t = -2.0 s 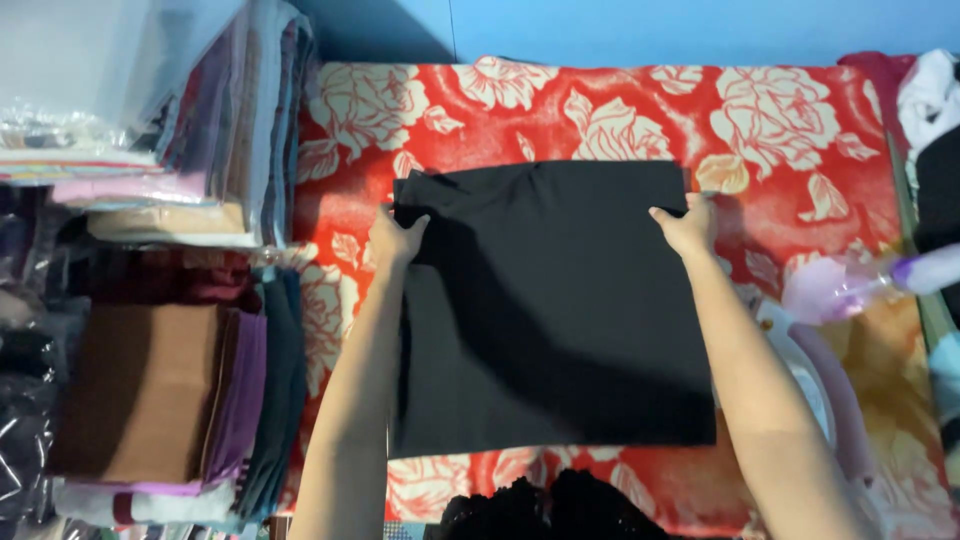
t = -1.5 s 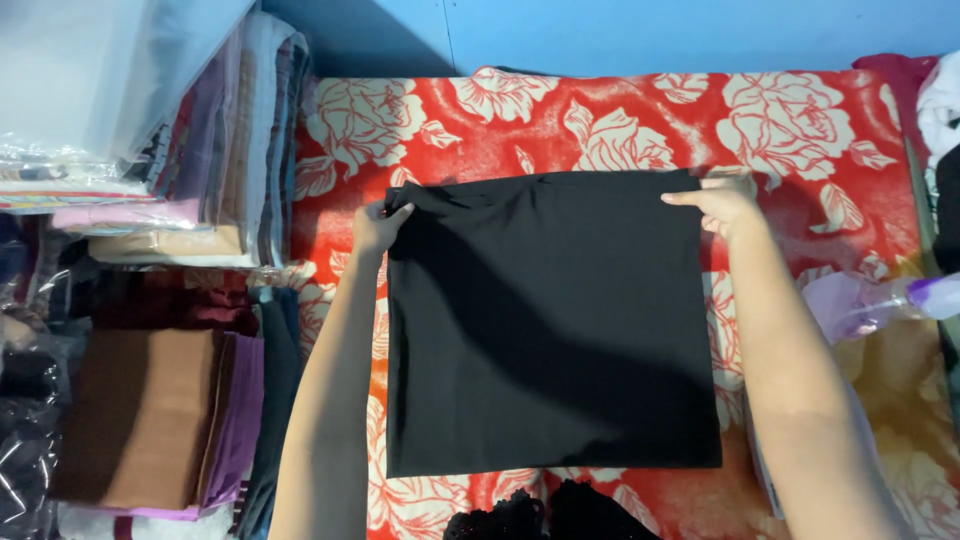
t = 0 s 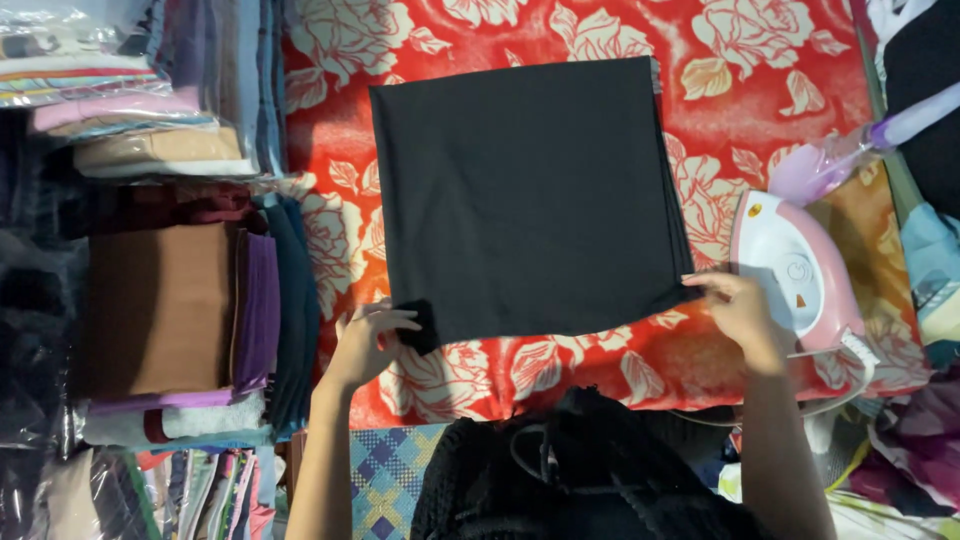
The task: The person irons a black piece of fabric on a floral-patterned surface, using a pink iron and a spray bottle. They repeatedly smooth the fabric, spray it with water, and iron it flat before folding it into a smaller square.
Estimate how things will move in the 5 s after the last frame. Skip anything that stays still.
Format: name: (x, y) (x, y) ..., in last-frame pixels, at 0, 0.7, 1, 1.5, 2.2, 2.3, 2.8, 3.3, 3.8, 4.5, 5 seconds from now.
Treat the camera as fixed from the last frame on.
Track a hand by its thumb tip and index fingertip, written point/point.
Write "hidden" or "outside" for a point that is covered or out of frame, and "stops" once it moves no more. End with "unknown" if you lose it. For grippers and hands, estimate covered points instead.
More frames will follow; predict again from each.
purple spray bottle: (843, 156) (843, 156) (860, 175) (620, 302) (742, 446) (737, 419) (832, 193) (796, 150) stops
pink and white iron: (792, 270) (792, 270) (792, 270) (792, 270) (792, 270) (792, 270) (792, 270) (792, 270) (704, 306) (447, 314) (452, 316)
left hand: (396, 342)/(416, 330) (475, 309)/(441, 263) (480, 318)/(430, 281) (416, 345)/(372, 321) (409, 347)/(376, 316) (412, 346)/(379, 315) (407, 340)/(379, 327) (399, 352)/(374, 336) (381, 356)/(373, 351) (397, 355)/(396, 365) (396, 355)/(395, 364)
right hand: (706, 302)/(687, 281) (771, 183)/(883, 155) (916, 106)/(906, 126) (608, 284)/(600, 266) (737, 418)/(748, 370) (721, 396)/(747, 355) (877, 145)/(907, 113) (789, 153)/(870, 117) (713, 290)/(726, 267) (416, 309)/(401, 283) (418, 317)/(406, 290)

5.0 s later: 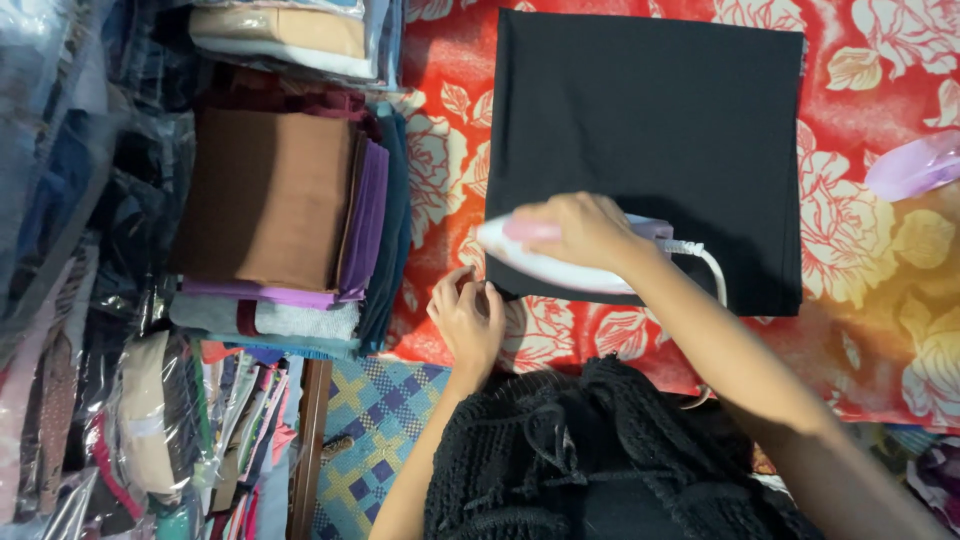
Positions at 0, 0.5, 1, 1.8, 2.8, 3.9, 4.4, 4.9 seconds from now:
pink and white iron: (573, 251) (574, 262) (595, 267) (724, 255) (708, 211) (595, 150) (585, 149) (675, 166)
left hand: (491, 283)/(488, 291) (466, 286)/(454, 275) (475, 254)/(463, 232) (565, 250)/(539, 210) (569, 249)/(539, 204) (567, 249)/(524, 206) stops
right hand: (528, 247)/(517, 220) (533, 261)/(522, 232) (560, 274)/(543, 240) (679, 232)/(677, 215) (662, 182)/(663, 171) (539, 159)/(536, 146) (521, 147)/(522, 135) (615, 146)/(617, 132)

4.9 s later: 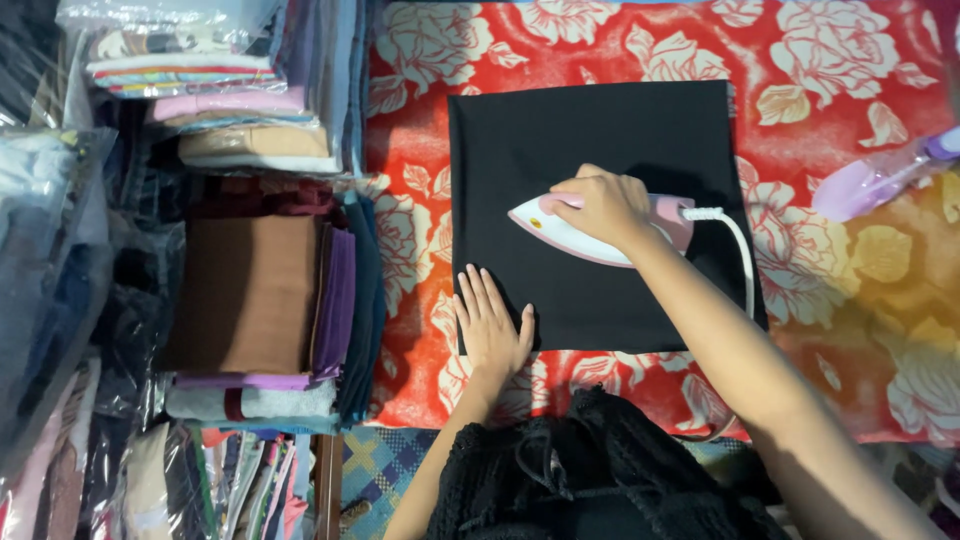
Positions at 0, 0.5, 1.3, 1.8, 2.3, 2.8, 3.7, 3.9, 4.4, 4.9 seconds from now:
pink and white iron: (602, 225) (687, 234) (639, 289) (648, 245) (634, 151) (634, 134) (681, 193) (678, 148) (675, 181) (566, 197)
left hand: (533, 309)/(485, 273) (536, 309)/(487, 273) (530, 301)/(478, 271) (606, 323)/(570, 271) (610, 320)/(575, 270) (610, 320)/(575, 269) (640, 357)/(636, 303) (644, 358)/(641, 305) (632, 337)/(613, 285) (534, 299)/(482, 258)
right hand: (554, 208)/(555, 193) (658, 192)/(665, 182) (597, 300)/(592, 280) (601, 216)/(627, 202) (587, 116)/(618, 112) (577, 97)/(606, 98) (681, 160)/(690, 132) (671, 110)/(684, 84) (670, 150)/(677, 119) (541, 176)/(531, 146)

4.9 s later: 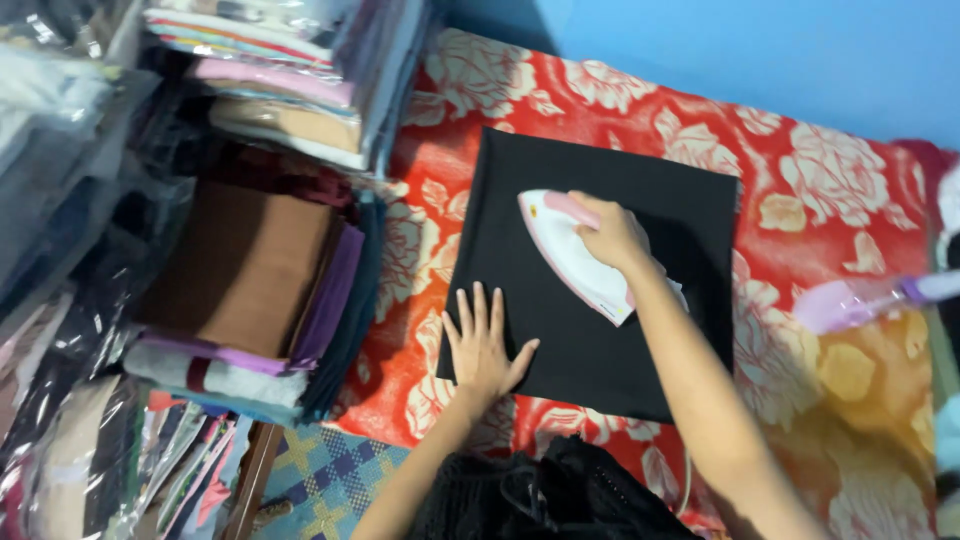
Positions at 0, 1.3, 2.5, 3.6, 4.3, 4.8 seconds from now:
black fabric: (597, 274) (597, 274) (597, 274) (597, 274) (590, 281) (593, 326)
pink and white iron: (591, 255) (555, 181) (611, 242) (804, 424) (811, 422) (811, 422)
left hand: (539, 345)/(498, 292) (538, 346)/(499, 293) (543, 362)/(504, 306) (513, 337)/(480, 303) (472, 350)/(448, 344) (452, 387)/(442, 350)
right hand: (573, 229)/(570, 200) (531, 165)/(537, 142) (586, 220)/(595, 199) (820, 384)/(841, 382) (684, 388)/(706, 394) (739, 456)/(751, 421)

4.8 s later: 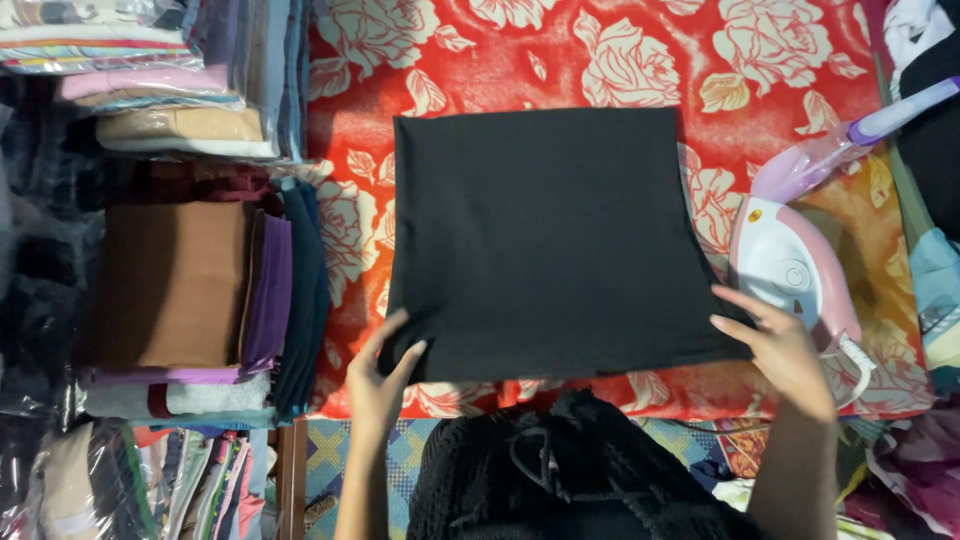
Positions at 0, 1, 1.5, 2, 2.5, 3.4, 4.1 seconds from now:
black fabric: (555, 243) (544, 208) (551, 198) (554, 239) stops
pink and white iron: (792, 274) (792, 274) (792, 274) (792, 274) (792, 274) (541, 271) (526, 285)
left hand: (425, 340)/(406, 307) (395, 173)/(393, 183) (436, 223)/(390, 201) (421, 270)/(406, 285) (469, 254)/(446, 218) (408, 271)/(398, 243) (411, 283)/(380, 256)
right hand: (725, 329)/(732, 292) (695, 155)/(672, 165) (667, 209)/(702, 191) (679, 238)/(699, 253) (609, 245)/(628, 207) (519, 268)/(535, 248) (499, 283)/(512, 263)

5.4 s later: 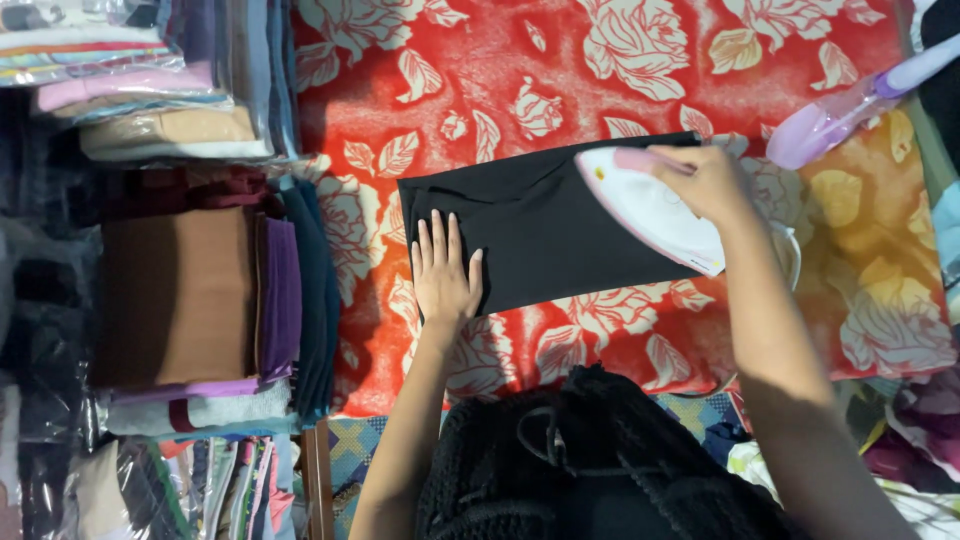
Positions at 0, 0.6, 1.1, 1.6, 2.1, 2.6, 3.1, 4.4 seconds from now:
black fabric: (559, 224) (559, 224) (559, 224) (569, 229) (523, 229) (566, 231) (582, 227) (582, 227)
pink and white iron: (660, 206) (726, 214) (799, 232) (799, 232) (799, 232) (799, 232) (799, 232) (549, 224)
left hand: (481, 252)/(453, 216) (480, 251)/(450, 215) (455, 273)/(420, 278) (439, 302)/(422, 308) (449, 299)/(431, 298) (639, 290)/(635, 279) (579, 236)/(558, 193) (480, 298)/(457, 264)
right hand: (646, 171)/(654, 150) (734, 165)/(747, 158) (637, 188)/(643, 165) (420, 216)/(411, 197) (436, 157)/(417, 156) (630, 178)/(609, 174) (592, 206)/(602, 165) (544, 207)/(547, 156)

